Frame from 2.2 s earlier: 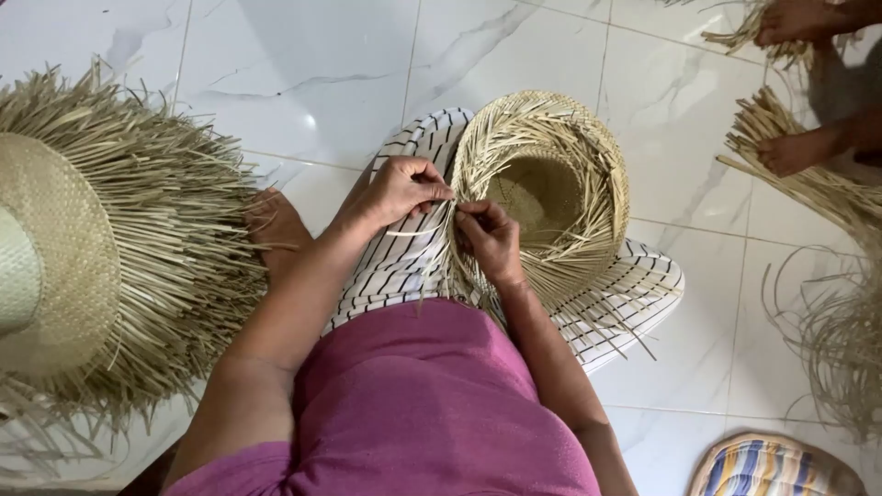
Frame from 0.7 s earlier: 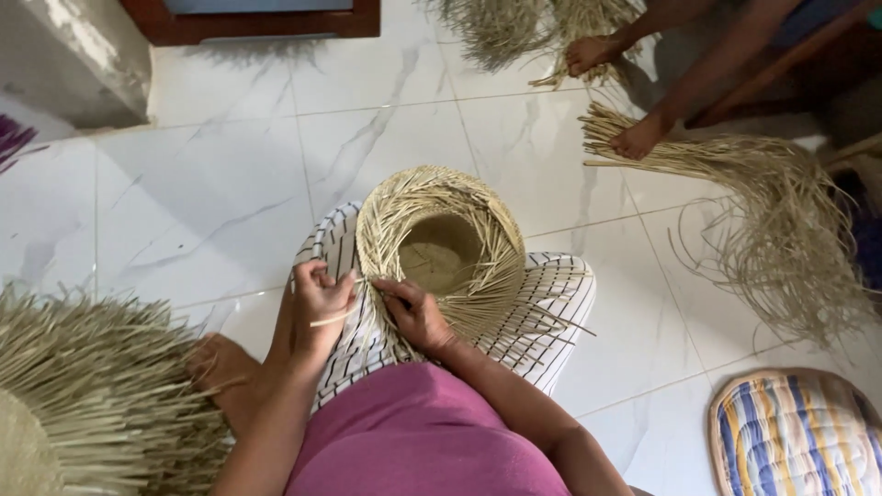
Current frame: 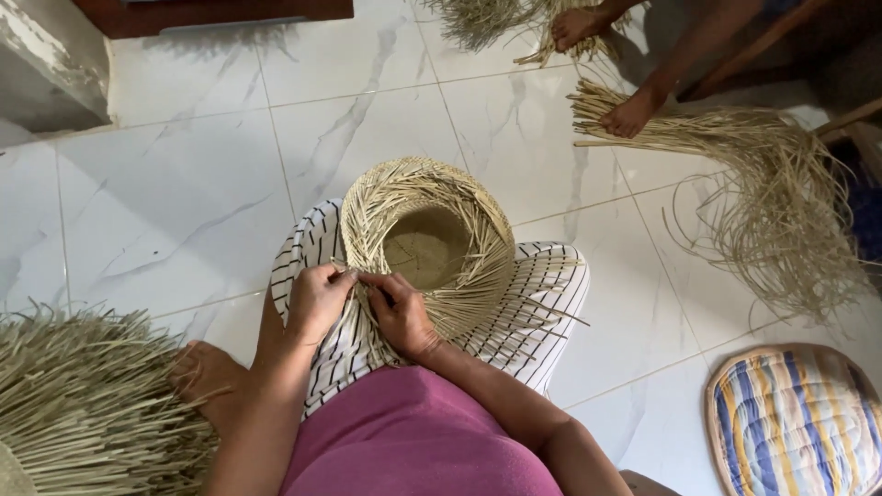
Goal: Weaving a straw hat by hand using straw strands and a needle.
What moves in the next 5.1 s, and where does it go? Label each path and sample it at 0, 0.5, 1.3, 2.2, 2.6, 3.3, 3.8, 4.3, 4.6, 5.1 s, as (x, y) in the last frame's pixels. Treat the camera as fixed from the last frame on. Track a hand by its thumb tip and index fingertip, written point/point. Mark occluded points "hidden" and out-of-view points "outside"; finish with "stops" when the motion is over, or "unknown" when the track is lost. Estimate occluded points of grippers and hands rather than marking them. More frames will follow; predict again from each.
left hand: (359, 277)/(354, 285) (349, 272)/(350, 277) (352, 268)/(351, 273) (342, 309)/(344, 315) (271, 340)/(277, 342) (347, 286)/(349, 285) (322, 316)/(318, 319) (266, 360)/(259, 362) (243, 340)/(238, 332) (347, 293)/(344, 291)
right hand: (371, 293)/(360, 278) (388, 312)/(361, 280) (404, 306)/(395, 286) (416, 287)/(402, 292) (422, 278)/(405, 283) stops

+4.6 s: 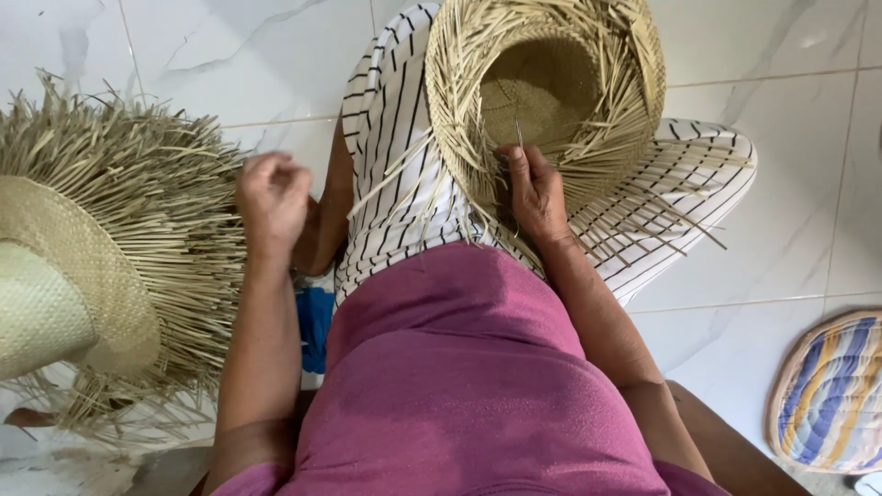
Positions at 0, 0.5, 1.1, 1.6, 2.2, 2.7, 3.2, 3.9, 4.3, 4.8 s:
left hand: (304, 177)/(298, 168) (420, 146)/(416, 143) (379, 177)/(372, 175) (298, 194)/(296, 193) (424, 158)/(425, 156) (387, 183)/(381, 184) (284, 210)/(281, 213) (430, 158)/(430, 158) (388, 182)/(383, 187) (280, 221)/(282, 223)

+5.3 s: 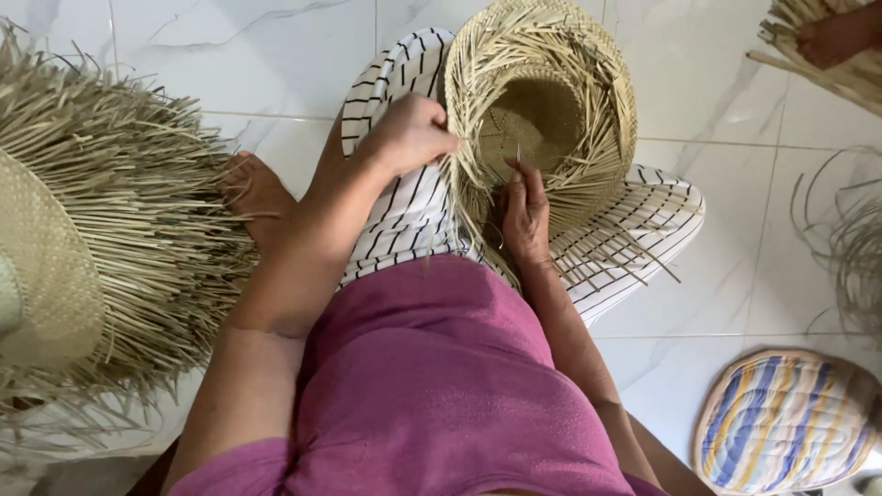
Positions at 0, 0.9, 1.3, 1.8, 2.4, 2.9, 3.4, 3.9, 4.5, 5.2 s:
left hand: (449, 147)/(441, 148) (422, 141)/(426, 131) (419, 142)/(425, 132) (415, 150)/(430, 138) (432, 152)/(432, 137) (429, 152)/(431, 137) (418, 143)/(428, 131) (420, 148)/(430, 139) (429, 152)/(431, 143) (415, 149)/(429, 139)
right hand: (518, 176)/(504, 160) (459, 190)/(444, 171) (465, 187)/(450, 166) (459, 190)/(440, 169) (456, 191)/(434, 162) (455, 188)/(437, 158) (457, 189)/(441, 162) (457, 190)/(444, 164) (458, 192)/(442, 167) (452, 183)/(439, 165)

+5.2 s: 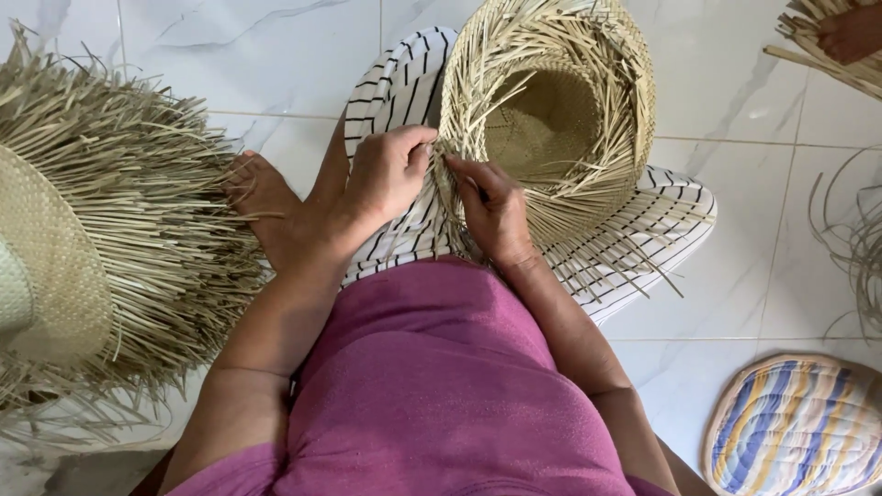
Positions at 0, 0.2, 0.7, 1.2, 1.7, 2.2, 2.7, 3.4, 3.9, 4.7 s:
partly woven straw hat: (544, 124) (548, 119) (544, 132) (547, 149) stops
left hand: (426, 148)/(440, 137) (432, 149)/(442, 137) (433, 154)/(440, 146) (439, 201)/(441, 219) (436, 147)/(444, 138) (439, 146)/(440, 144) (442, 140)/(442, 138) (429, 142)/(431, 134) (437, 141)/(437, 135) (441, 142)/(436, 138)
right hand: (463, 182)/(450, 163) (461, 178)/(452, 161) (457, 173)/(453, 162) stops

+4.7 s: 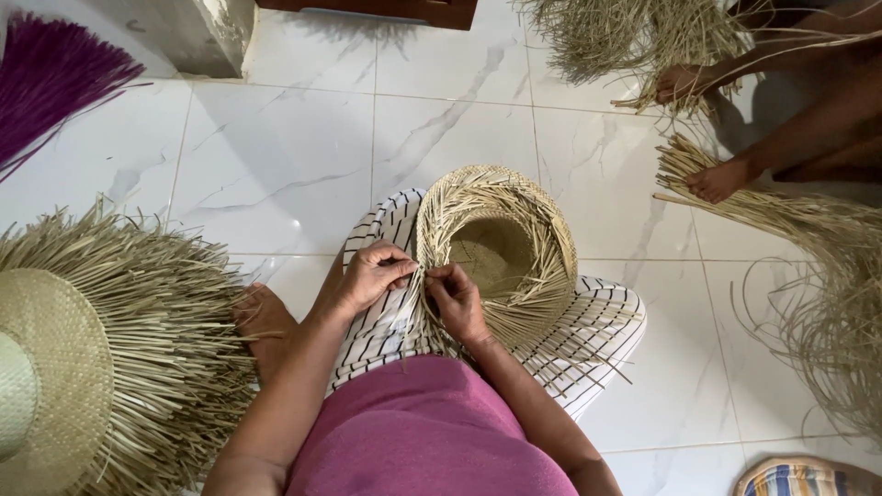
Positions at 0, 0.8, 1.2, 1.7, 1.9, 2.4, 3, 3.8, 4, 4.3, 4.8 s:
right hand: (429, 283)/(428, 275) (430, 285)/(430, 277) (429, 285)/(429, 276) (429, 284)/(430, 276) (430, 284)/(432, 276) (430, 285)/(430, 279) (427, 285)/(423, 276) (428, 274)/(425, 261) (429, 274)/(423, 256) (440, 292)/(421, 260) (449, 305)/(432, 276)

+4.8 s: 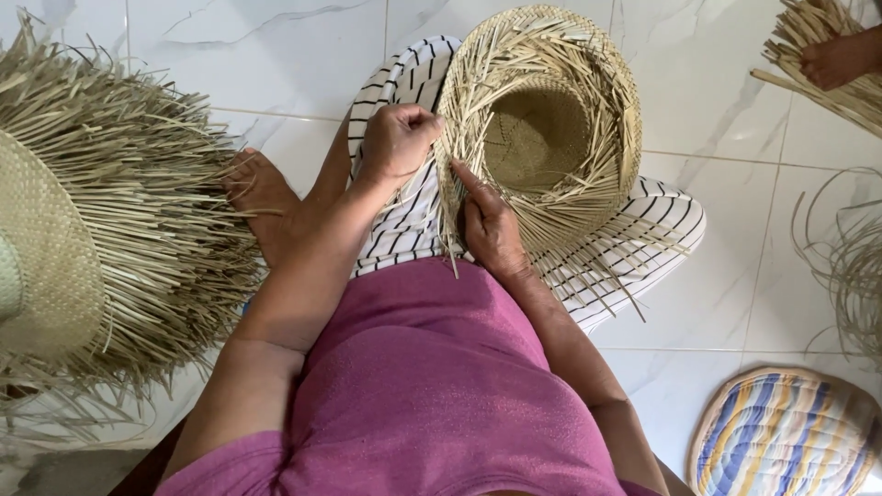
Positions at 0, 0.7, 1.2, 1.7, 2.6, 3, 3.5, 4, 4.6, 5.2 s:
left hand: (443, 125)/(441, 133) (435, 143)/(444, 134) (441, 137)/(443, 127) (447, 139)/(442, 133) (425, 144)/(444, 131) (430, 136)/(436, 123) (432, 148)/(440, 132) (425, 154)/(436, 133) (418, 145)/(426, 136) (421, 153)/(423, 150)
right hand: (471, 203)/(454, 167) (462, 190)/(454, 164) (463, 188)/(450, 160) (461, 185)/(453, 158) (463, 187)/(452, 157) (463, 180)/(458, 151) (458, 179)/(450, 158) (453, 175)/(449, 162) stops

